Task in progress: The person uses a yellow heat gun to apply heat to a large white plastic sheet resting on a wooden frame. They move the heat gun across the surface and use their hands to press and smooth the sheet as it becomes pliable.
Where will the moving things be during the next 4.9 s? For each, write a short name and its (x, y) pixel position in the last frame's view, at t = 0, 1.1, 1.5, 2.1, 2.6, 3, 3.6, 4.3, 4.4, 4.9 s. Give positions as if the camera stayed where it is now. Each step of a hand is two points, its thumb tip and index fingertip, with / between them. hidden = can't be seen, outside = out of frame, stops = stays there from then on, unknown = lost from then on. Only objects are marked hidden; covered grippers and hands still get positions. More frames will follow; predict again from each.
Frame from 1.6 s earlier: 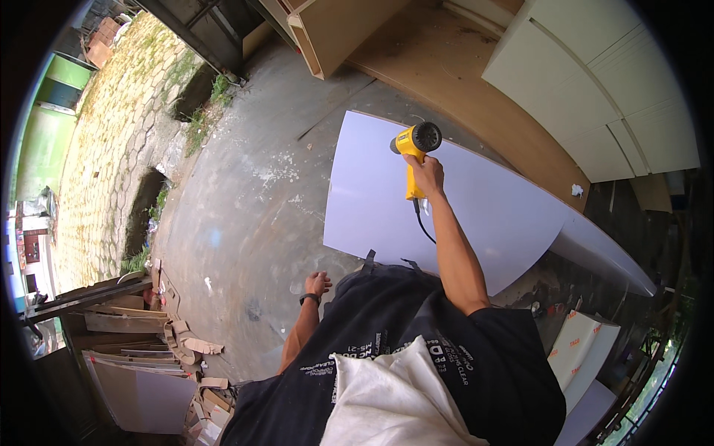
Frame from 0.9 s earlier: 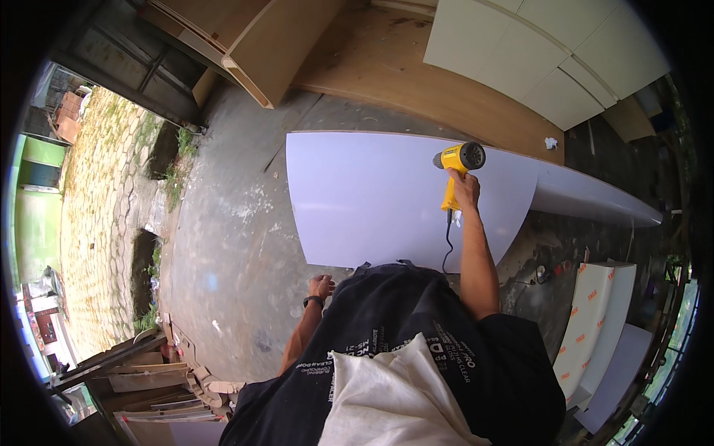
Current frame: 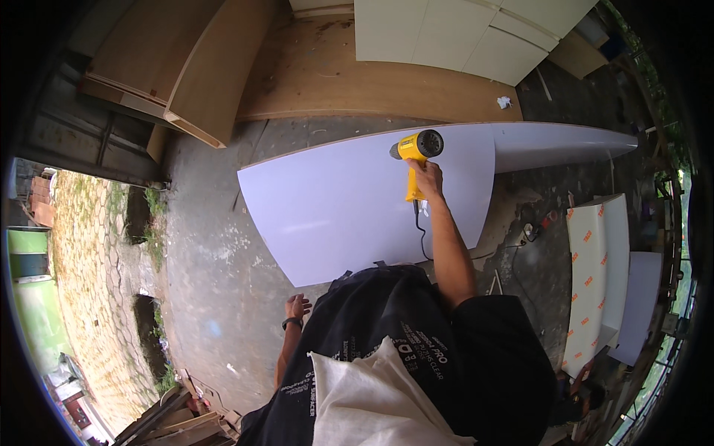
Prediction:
yellow heat gun: (416, 147) (507, 151) (517, 159) (520, 167) (525, 171) (517, 177) (519, 173) (487, 177) (480, 182) (468, 183)
large white plastic sheet: (374, 203) (374, 203) (374, 203) (374, 203) (374, 203) (377, 208) (381, 206) (361, 220) stops
left hand: (301, 293)/(303, 294) (326, 310)/(327, 311) (323, 299)/(324, 301) (326, 281)/(327, 284) (448, 187)/(440, 166) (467, 167)/(458, 144) (462, 168)/(447, 148) (378, 176)/(356, 195) (380, 176)/(359, 200) (385, 177)/(379, 204)
right hand: (409, 160)/(414, 168) (502, 153)/(503, 165) (511, 162)/(509, 173) (514, 171)/(509, 178) (518, 188)/(521, 185) (512, 195)/(519, 186) (515, 191)/(520, 181) (488, 199)/(490, 190) (484, 205)/(485, 197) (474, 209)/(476, 191)

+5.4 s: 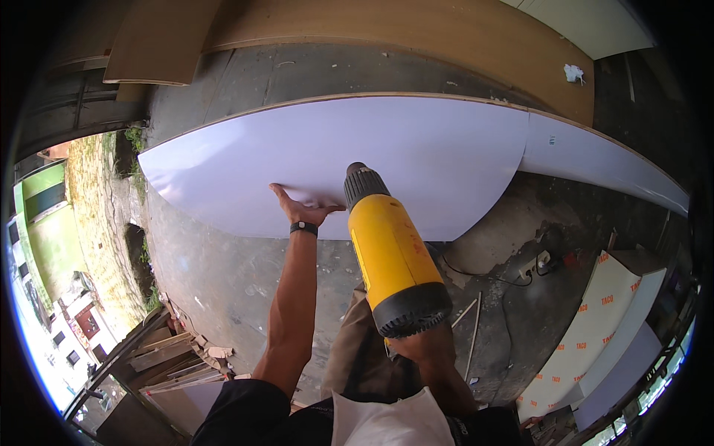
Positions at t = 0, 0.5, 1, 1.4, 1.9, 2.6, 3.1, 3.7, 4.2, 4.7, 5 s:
yellow heat gun: (392, 251) (494, 250) (505, 260) (522, 252) (460, 243) (410, 235) (344, 241) (450, 220) (412, 241) (521, 253) (505, 258)
large white plastic sheet: (332, 165) (347, 160) (348, 159) (346, 163) (341, 169) (336, 168) (334, 170) (343, 173) (344, 172) (342, 169) (338, 166)
right hand: (376, 314)/(394, 286) (448, 290)/(477, 272) (468, 295)/(499, 278) (484, 286)/(511, 272) (429, 292)/(451, 268) (385, 293)/(402, 267) (329, 308)/(343, 277) (407, 270)/(436, 250) (387, 295)/(406, 276) (477, 284)/(506, 268) (471, 293)/(493, 277)

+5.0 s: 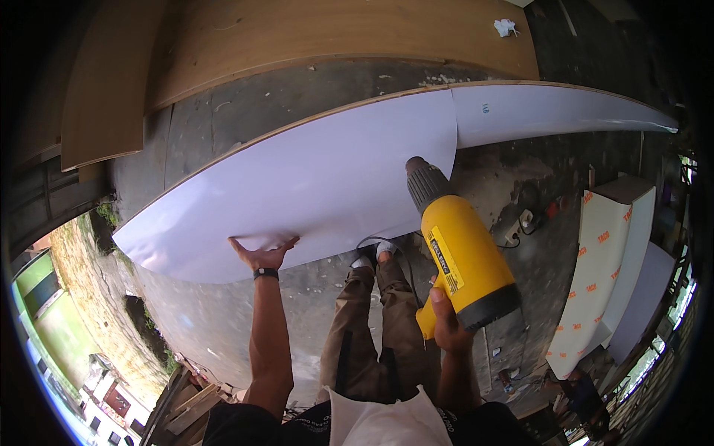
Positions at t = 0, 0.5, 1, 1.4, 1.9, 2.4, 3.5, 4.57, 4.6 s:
yellow heat gun: (462, 248) (468, 249) (472, 258) (447, 279) (438, 292) (464, 288) (594, 347) (454, 325) (451, 318)
right hand: (435, 291)/(454, 269) (439, 295)/(455, 271) (440, 306)/(451, 285) (430, 316)/(443, 300) (415, 328)/(425, 301) (422, 333)/(433, 305) (564, 371)/(583, 362) (423, 350)/(428, 341) (419, 346)/(426, 335)

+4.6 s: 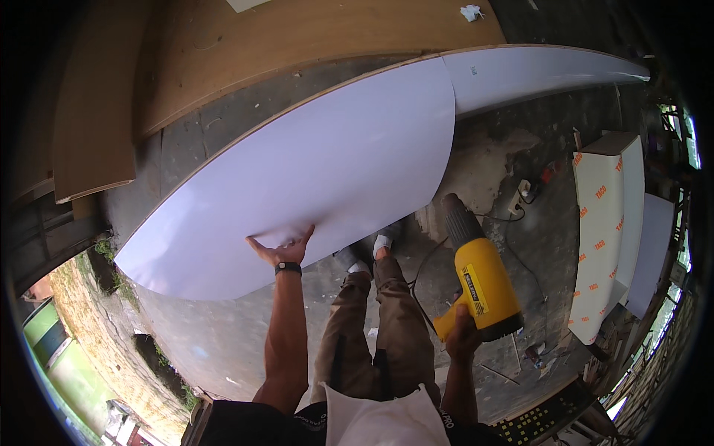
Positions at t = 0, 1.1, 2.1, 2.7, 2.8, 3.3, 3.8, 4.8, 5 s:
yellow heat gun: (484, 277) (497, 212) (494, 217) (382, 269) (360, 282) (290, 288) (218, 303) (176, 308) (170, 305)
large white plastic sheet: (307, 178) hidden (304, 183) (307, 183) (291, 193) (265, 210) (254, 215) hidden hidden
right hand: (460, 311)/(463, 301) (477, 249)/(487, 233) (471, 260)/(475, 241) (381, 309)/(385, 285) (363, 319)/(366, 296) (276, 340)/(280, 320) (218, 348)/(217, 331) (188, 341)/(185, 329) (180, 338)/(178, 329)

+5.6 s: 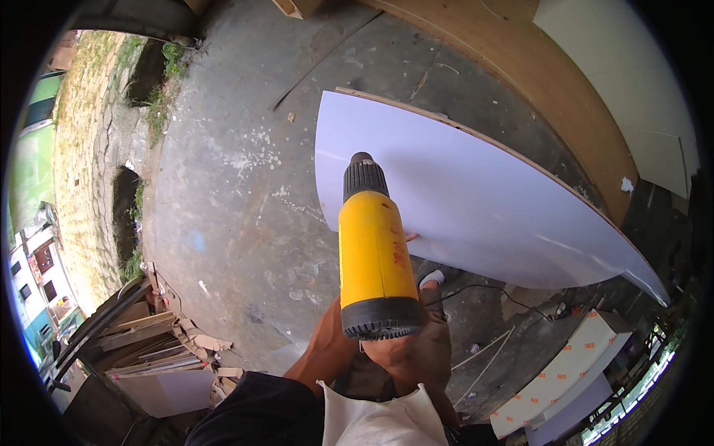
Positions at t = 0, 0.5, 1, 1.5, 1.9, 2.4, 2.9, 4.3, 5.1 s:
yellow heat gun: (374, 248) (353, 248) (332, 241) (359, 247) (372, 270) (326, 267) (391, 283) (464, 301) (409, 297)
large white plastic sheet: (457, 195) (457, 196) (457, 196) (457, 197) (453, 197) (451, 195) (448, 195) (444, 196) (441, 195)
right hand: (355, 297)/(377, 283) (338, 300)/(363, 282) (323, 299)/(345, 278) (324, 306)/(351, 286) (330, 319)/(357, 301) (322, 324)/(339, 299) (341, 330)/(360, 307) (425, 331)/(442, 320) (399, 328)/(418, 312)

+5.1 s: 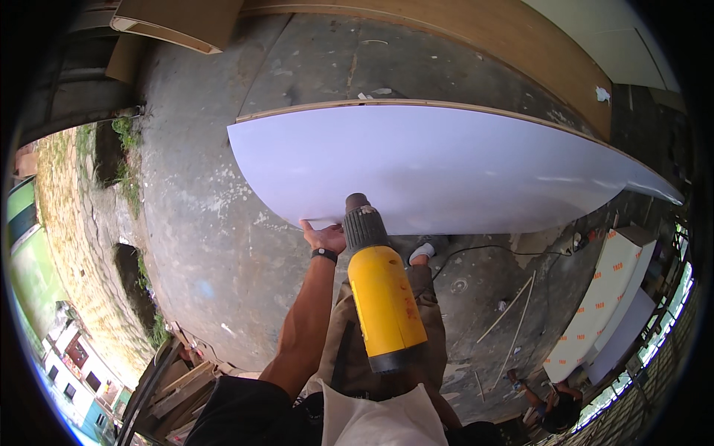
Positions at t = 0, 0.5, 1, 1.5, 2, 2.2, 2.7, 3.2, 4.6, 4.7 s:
yellow heat gun: (383, 290) (407, 286) (351, 290) (381, 291) (430, 284) (451, 281) (483, 279) (518, 280) (538, 276) (539, 277)
large white plastic sheet: (407, 169) (404, 169) (411, 169) (403, 169) (407, 169) (405, 168) (420, 167) (440, 166) (455, 159) (457, 159)
left hand: (301, 218)/(344, 219) (301, 219)/(342, 221) (303, 215)/(339, 215) (302, 219)/(339, 216) (302, 215)/(341, 221) (306, 215)/(340, 222) (375, 211)/(406, 217) (411, 209)/(432, 216) (409, 204)/(429, 210) (409, 204)/(429, 210)
right hand: (381, 323)/(396, 303) (389, 333)/(402, 314) (351, 336)/(361, 315) (388, 333)/(400, 316) (408, 321)/(421, 307) (425, 316)/(437, 302) (454, 316)/(466, 301) (494, 310)/(499, 298) (513, 304)/(521, 291) (512, 306)/(522, 292)

